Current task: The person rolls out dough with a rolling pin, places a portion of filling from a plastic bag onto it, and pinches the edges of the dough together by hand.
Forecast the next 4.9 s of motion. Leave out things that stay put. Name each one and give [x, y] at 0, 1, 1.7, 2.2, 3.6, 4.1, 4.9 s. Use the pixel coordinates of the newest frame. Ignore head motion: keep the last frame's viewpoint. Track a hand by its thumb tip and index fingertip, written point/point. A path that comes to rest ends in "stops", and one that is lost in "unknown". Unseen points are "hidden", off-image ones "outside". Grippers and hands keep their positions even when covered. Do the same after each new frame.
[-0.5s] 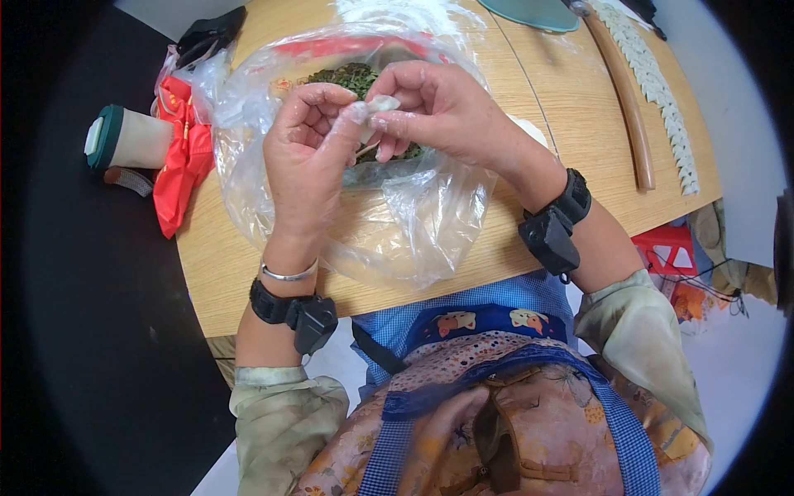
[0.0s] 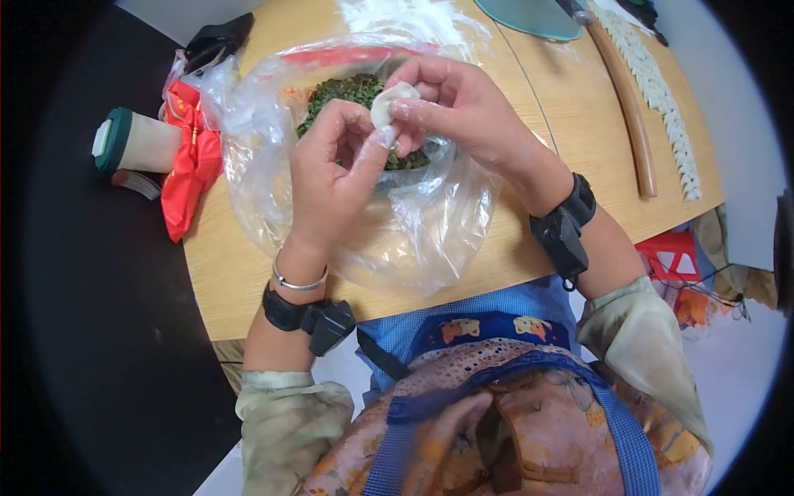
white dumpling: [392, 104] [389, 115] [395, 122] [390, 122] [386, 151] [387, 148] [386, 132]
left hand: [383, 129]/[376, 128] [386, 130]/[376, 143] [377, 126]/[375, 148] [367, 126]/[370, 147] [365, 122]/[367, 148] [371, 124]/[367, 150] [369, 125]/[371, 144]
right hand: [395, 106]/[387, 101] [387, 122]/[377, 118] [392, 132]/[382, 118] [390, 132]/[386, 114] [385, 156]/[381, 150] [386, 153]/[386, 149] [386, 135]/[381, 127]

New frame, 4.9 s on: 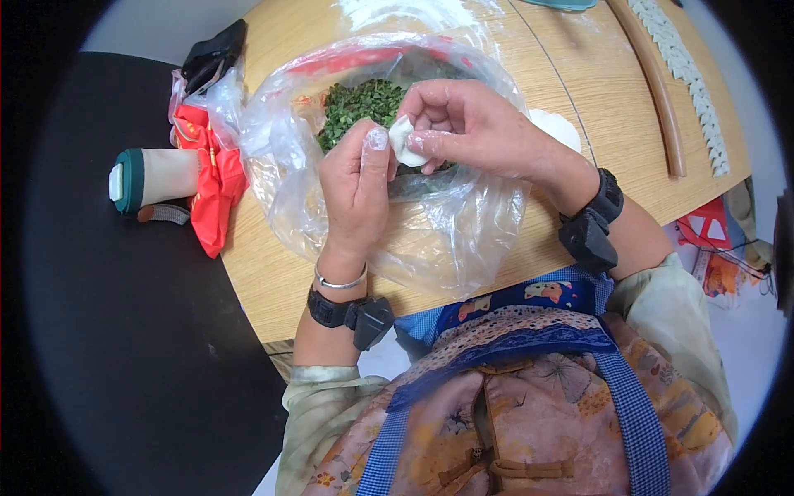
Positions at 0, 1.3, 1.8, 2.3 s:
right hand: [406, 146]/[400, 136] [408, 136]/[410, 131] [406, 132]/[410, 128] [408, 126]/[408, 126]

